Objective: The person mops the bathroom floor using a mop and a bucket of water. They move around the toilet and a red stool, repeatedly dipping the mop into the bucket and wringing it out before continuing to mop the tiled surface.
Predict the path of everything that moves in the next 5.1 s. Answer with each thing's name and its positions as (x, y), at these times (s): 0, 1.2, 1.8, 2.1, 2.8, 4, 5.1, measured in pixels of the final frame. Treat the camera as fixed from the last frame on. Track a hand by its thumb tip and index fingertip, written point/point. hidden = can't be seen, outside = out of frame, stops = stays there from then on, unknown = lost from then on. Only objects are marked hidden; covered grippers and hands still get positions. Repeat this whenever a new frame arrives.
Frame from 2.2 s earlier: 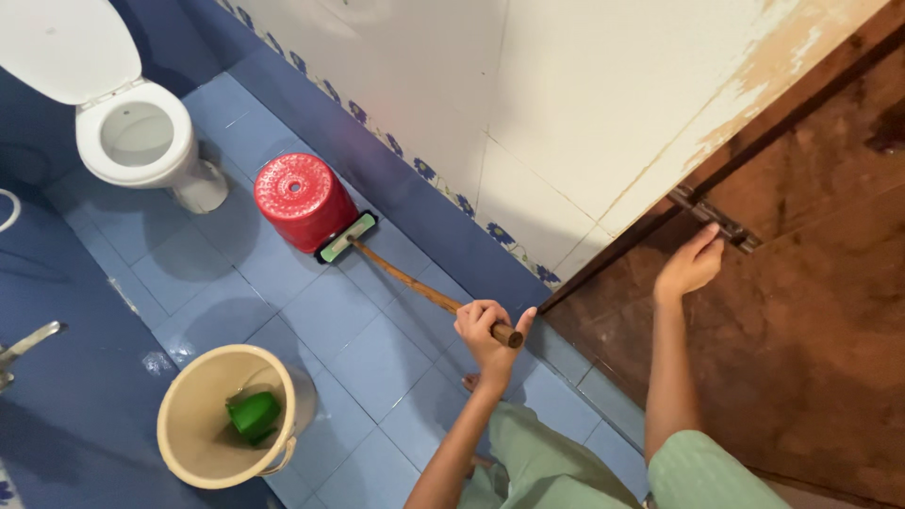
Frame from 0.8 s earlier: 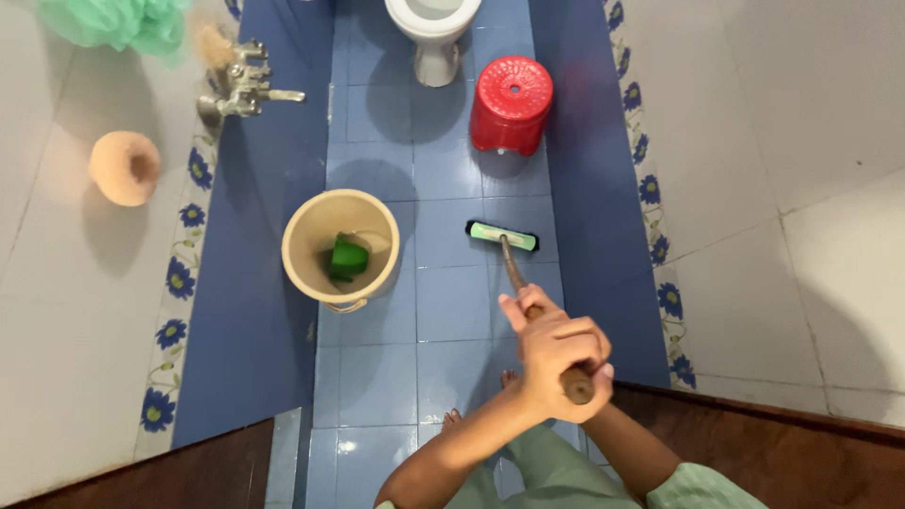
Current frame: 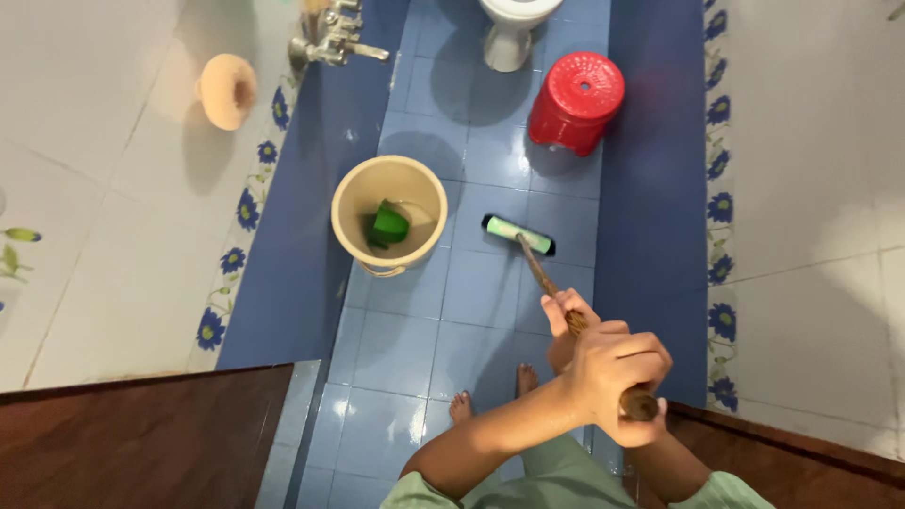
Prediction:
green-headed mop with wooden handle: (552, 288) (459, 325) (479, 382) (365, 337) outside (336, 500) outside
left hand: (652, 405)/(633, 385) (485, 330)/(468, 337) (513, 389)/(491, 426) (382, 436)/(360, 448) outside outside outside
right hand: (545, 308)/(554, 314) (416, 312)/(434, 313) (447, 379)/(464, 366) (394, 462)/(409, 451) outside/(383, 493) (367, 429)/(362, 429) outside

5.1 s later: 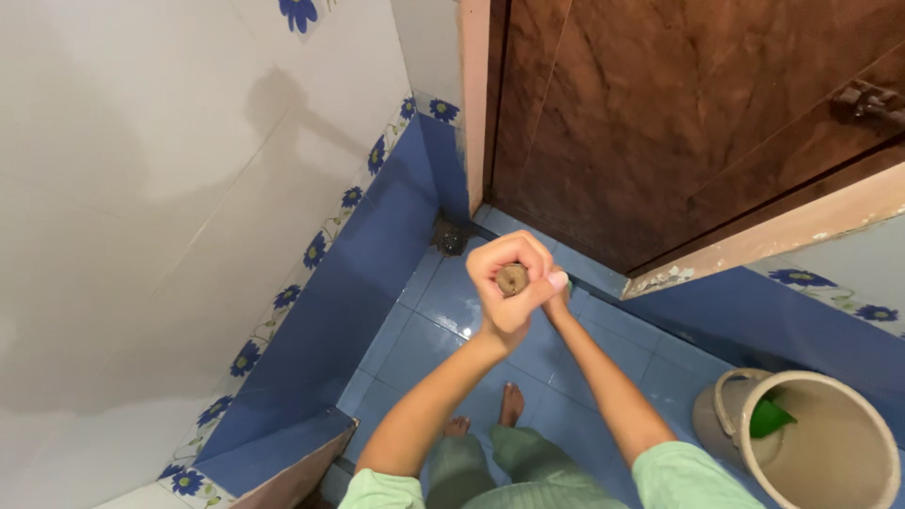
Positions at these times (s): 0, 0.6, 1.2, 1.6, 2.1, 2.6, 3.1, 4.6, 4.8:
green-headed mop with wooden handle: (513, 279) (515, 291) (618, 283) (664, 284) (759, 315) (738, 286) (768, 259) (893, 302) (866, 270)
green plastic mug: (768, 418) (768, 418) (768, 418) (768, 418) (768, 418) (768, 418) (768, 418) outside outside
left hand: (559, 276)/(533, 287) (503, 291)/(494, 278) (661, 295)/(649, 291) (677, 302)/(669, 297) (772, 336)/(755, 336) (750, 311)/(745, 313) (778, 294)/(776, 296) (893, 325)/(884, 324) (855, 314)/(848, 311)
right hand: (504, 268)/(522, 277) (519, 275)/(529, 286) (573, 319)/(578, 316) (645, 396)/(651, 400) outside (804, 492)/(819, 492) (803, 424)/(818, 416) (869, 452)/(895, 473) outside

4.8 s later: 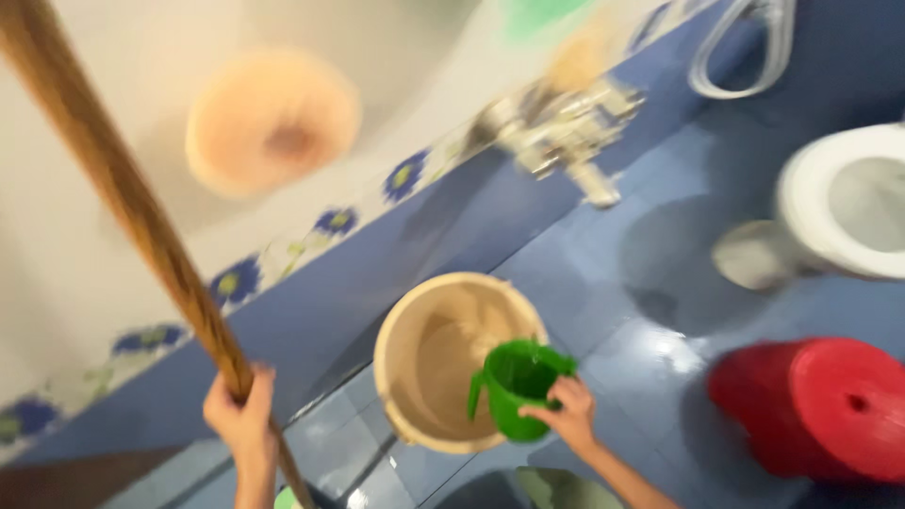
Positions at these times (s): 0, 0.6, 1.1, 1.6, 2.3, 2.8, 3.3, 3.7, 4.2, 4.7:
green-headed mop with wooden handle: (212, 339) (341, 416) (317, 411) (336, 427) (308, 451) (103, 495) outside (57, 460) (201, 499) outside
green plastic mug: (523, 389) (827, 291) (867, 304) (637, 444) (675, 353) (542, 430) (489, 423) (456, 393) (468, 385) (438, 391)
left hand: (267, 375)/(263, 377) (366, 422)/(355, 422) (353, 392)/(342, 397) (364, 396)/(355, 410) (336, 415)/(327, 434) (140, 450)/(125, 484) outside (102, 418)/(107, 429) (165, 476)/(174, 484) outside
right hand: (524, 410)/(555, 401) (869, 261)/(859, 284) (790, 323)/(852, 335) (635, 402)/(661, 418) (721, 331)/(697, 349) (554, 406)/(585, 419) (509, 399)/(537, 400) (451, 395)/(467, 377) (462, 405)/(465, 380) (437, 402)/(446, 385)

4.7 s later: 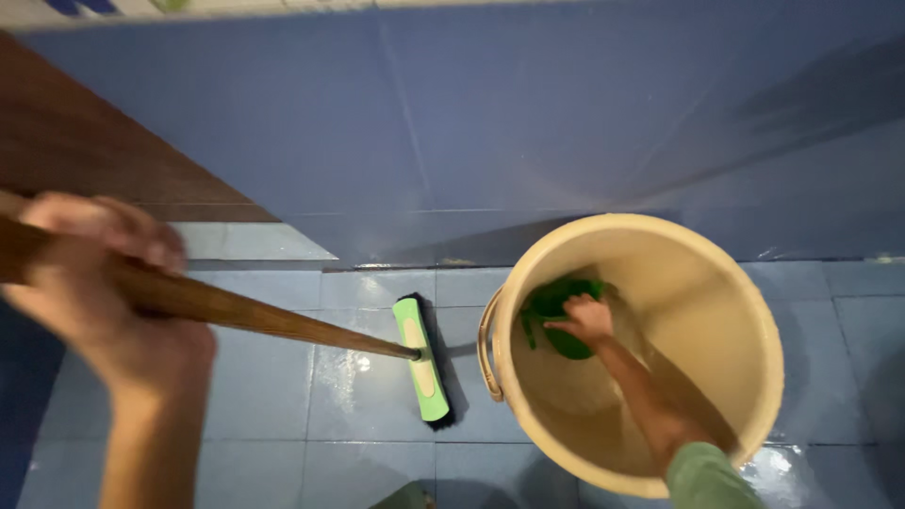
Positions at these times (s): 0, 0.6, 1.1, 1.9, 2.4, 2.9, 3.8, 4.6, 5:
green-headed mop with wooden handle: (212, 304) outside outside outside outside outside hidden hidden hidden
green plastic mug: (563, 317) (669, 382) (112, 475) (514, 439) (466, 415) (305, 412) outside (548, 281) (548, 281)
left hand: (102, 212)/(121, 234) outside (126, 214)/(140, 224) outside outside outside unknown
right hand: (546, 325)/(570, 315) (657, 431)/(686, 388) outside/(262, 482) (457, 493)/(514, 393) (429, 498)/(486, 419) (302, 331)/(362, 359) (610, 446)/(659, 450) (700, 426)/(707, 417) outside/(201, 313)

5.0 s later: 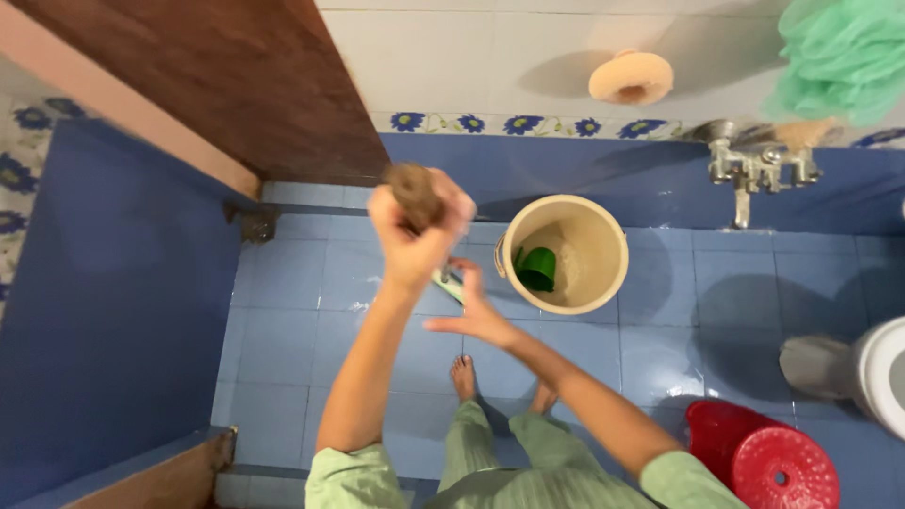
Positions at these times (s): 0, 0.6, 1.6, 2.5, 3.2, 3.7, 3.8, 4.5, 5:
green-headed mop with wooden handle: (427, 226) (368, 347) (305, 372) (253, 331) (216, 286) (219, 285) (220, 287) (202, 307) (242, 301)
left hand: (459, 210)/(441, 215) (401, 352)/(387, 363) (355, 446)/(339, 458) (322, 344)/(307, 350) (285, 271)/(273, 290) (273, 279)/(265, 296) (272, 281)/(265, 298) (240, 246)/(242, 268) (325, 274)/(318, 281)
right hand: (443, 318)/(468, 262) (427, 310)/(394, 339) (312, 359)/(318, 348) (264, 337)/(266, 332) (246, 297)/(259, 288) (259, 294)/(269, 285) (260, 295)/(271, 285) (234, 307)/(249, 299) (282, 307)/(282, 293)

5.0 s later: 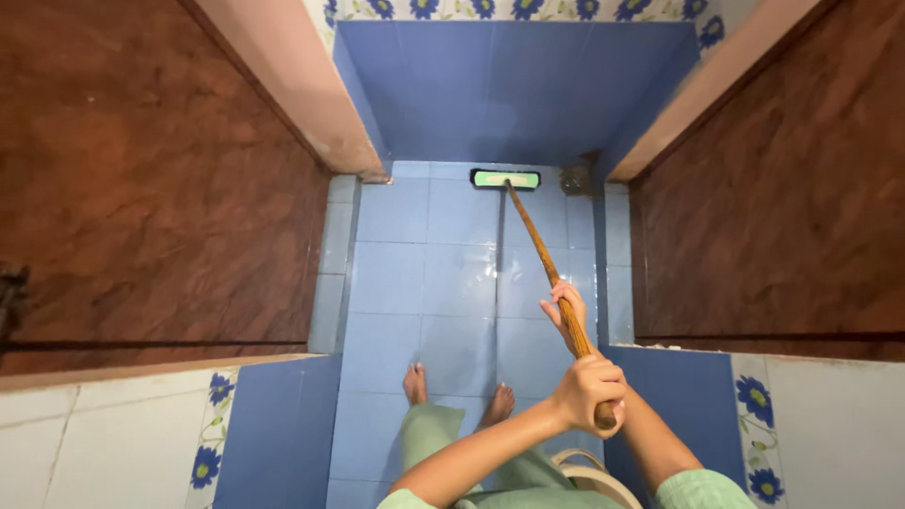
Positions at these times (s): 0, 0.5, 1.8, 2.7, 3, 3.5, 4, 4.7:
green-headed mop with wooden handle: (556, 283) (515, 371) (400, 369) (331, 383) (309, 401) (328, 383) (366, 355) (440, 299)
left hand: (617, 407)/(609, 402) (642, 488)/(609, 482) (456, 505)/(434, 506) (383, 501)/(361, 499) outside (332, 492)/(320, 496) (380, 441)/(367, 451) (470, 354)/(454, 369)
right hand: (538, 299)/(554, 300) (502, 349)/(521, 369) (409, 342)/(419, 356) (347, 389)/(358, 379) (317, 392)/(333, 398) (326, 386)/(347, 387) (365, 377)/(377, 371) (421, 314)/(441, 314)

